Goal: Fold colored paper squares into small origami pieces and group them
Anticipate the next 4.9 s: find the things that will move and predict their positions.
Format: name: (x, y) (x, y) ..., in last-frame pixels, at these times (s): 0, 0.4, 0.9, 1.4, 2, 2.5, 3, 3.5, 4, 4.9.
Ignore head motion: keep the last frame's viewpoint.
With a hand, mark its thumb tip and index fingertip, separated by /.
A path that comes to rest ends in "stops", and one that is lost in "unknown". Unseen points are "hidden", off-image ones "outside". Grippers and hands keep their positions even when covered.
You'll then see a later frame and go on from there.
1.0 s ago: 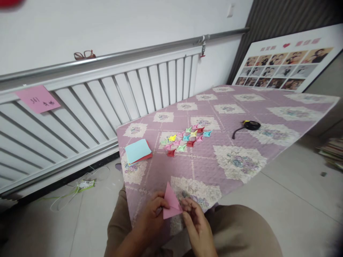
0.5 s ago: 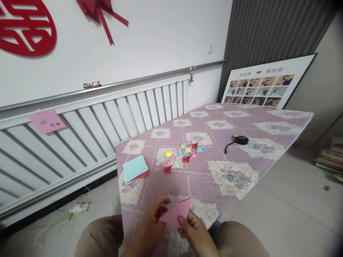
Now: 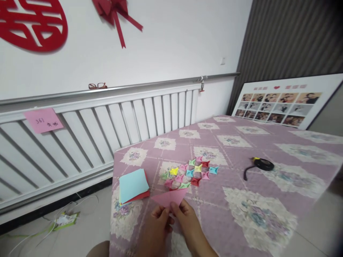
pink folded origami paper: (170, 198) (166, 202) (165, 221) (169, 233) (168, 232) (162, 227) stops
right hand: (170, 202)/(168, 202) (166, 207)/(163, 206) (183, 206)/(172, 208) (170, 227)/(168, 228) (171, 230)/(168, 232) (167, 236)/(166, 232) (165, 237)/(165, 234) (166, 231)/(165, 230) (166, 236)/(164, 232) (166, 232)/(165, 230)

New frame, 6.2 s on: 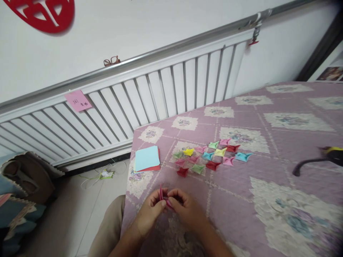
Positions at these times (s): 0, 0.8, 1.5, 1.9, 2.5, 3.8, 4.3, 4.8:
pink folded origami paper: (164, 198) (164, 197) (163, 195) (165, 197) (169, 196) (182, 190) (188, 188) (194, 186)
left hand: (166, 201)/(169, 190) (168, 200)/(168, 191) (169, 202)/(171, 190) (166, 198)/(167, 185) (169, 200)/(174, 191) (178, 196)/(182, 182) (183, 194)/(185, 179) (184, 192)/(188, 180)
right hand: (169, 197)/(167, 199) (171, 200)/(167, 201) (171, 200)/(167, 197) (173, 199)/(167, 190) (173, 200)/(167, 194) (183, 190)/(179, 181) (188, 189)/(187, 177) (190, 188)/(186, 181)

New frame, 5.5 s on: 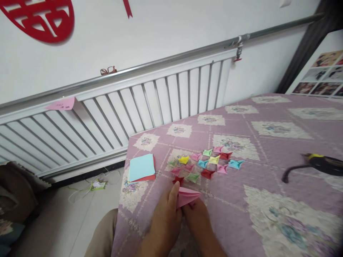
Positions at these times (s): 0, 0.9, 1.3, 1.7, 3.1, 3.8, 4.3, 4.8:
pink folded origami paper: (186, 197) (183, 195) (177, 198) (175, 201) (168, 209) (169, 205) (167, 209) (167, 214)
left hand: (176, 205)/(177, 183) (173, 200)/(179, 197) (173, 201)/(180, 195) (170, 201)/(178, 202) (168, 202)/(168, 205) (164, 204)/(175, 188) (159, 207)/(174, 196) (162, 223)/(166, 220)
right hand: (180, 198)/(176, 191) (181, 198)/(178, 189) (179, 202)/(174, 194) (179, 203)/(174, 192) (173, 211)/(167, 211) (174, 213)/(169, 212) (172, 222)/(166, 221) (170, 228)/(167, 227)

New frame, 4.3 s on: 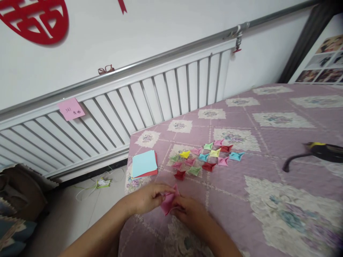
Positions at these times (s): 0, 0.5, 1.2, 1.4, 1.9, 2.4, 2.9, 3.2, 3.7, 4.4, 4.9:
pink folded origami paper: (169, 201) (170, 205) (170, 219) (171, 216) (172, 201) (173, 195) (171, 196) (172, 199) (173, 200) (175, 201) (177, 204)
left hand: (162, 199)/(176, 188) (165, 214)/(169, 211) (164, 220)/(163, 221) (163, 218)/(161, 219) (166, 205)/(164, 204) (172, 207)/(172, 204) (174, 208)/(173, 208) (176, 211)/(175, 211) (177, 212)/(176, 216) (181, 212)/(177, 218) (180, 214)/(179, 219)
right hand: (175, 212)/(169, 212) (173, 218)/(170, 218) (174, 241)/(174, 238) (174, 235)/(175, 234) (172, 209)/(170, 211) (175, 204)/(174, 204) (175, 200)/(175, 202) (177, 196)/(179, 202) (179, 192)/(182, 200) (180, 192)/(183, 191) (178, 197)/(177, 200)

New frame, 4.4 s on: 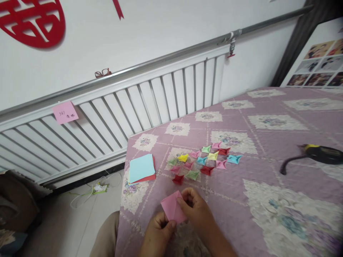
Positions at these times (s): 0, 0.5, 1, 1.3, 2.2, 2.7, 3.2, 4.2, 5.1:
pink folded origami paper: (173, 208) (175, 211) (176, 210) (175, 211) (174, 210) (174, 212) (172, 211) (176, 210) (164, 198)
left hand: (179, 220)/(175, 226) (178, 222)/(177, 227) (174, 214)/(172, 218) (169, 204)/(167, 210) (168, 202)/(165, 209) (165, 201)/(162, 210) (165, 205)/(162, 215) (174, 221)/(168, 229) (167, 210)/(165, 222)
right hand: (178, 198)/(181, 197) (176, 203)/(175, 207) (176, 200)/(175, 205) (175, 201)/(173, 205) (174, 201)/(173, 206) (173, 202)/(173, 208) (172, 201)/(172, 207) (177, 195)/(176, 200) (168, 206)/(169, 210)

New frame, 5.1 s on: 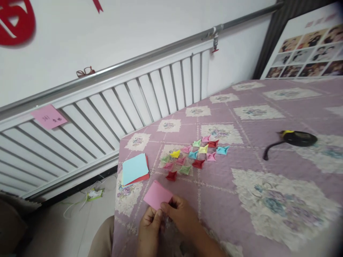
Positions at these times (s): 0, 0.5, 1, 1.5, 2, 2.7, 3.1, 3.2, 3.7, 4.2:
pink folded origami paper: (158, 196) (157, 197) (161, 195) (165, 201) (167, 206) (154, 226) (147, 243) (147, 245) (150, 243) (150, 242)
left hand: (161, 207)/(160, 219) (160, 209)/(160, 220) (162, 208)/(161, 219) (168, 213)/(163, 223) (168, 219)/(158, 229) (151, 242)/(147, 251) outside outside outside outside
right hand: (161, 203)/(163, 207) (166, 197)/(170, 207) (161, 204)/(162, 204) (166, 198)/(166, 200) (168, 196)/(170, 204) (157, 208)/(160, 218) (152, 222)/(153, 231) (153, 222)/(154, 231) (153, 223)/(154, 231) (157, 224)/(157, 218)

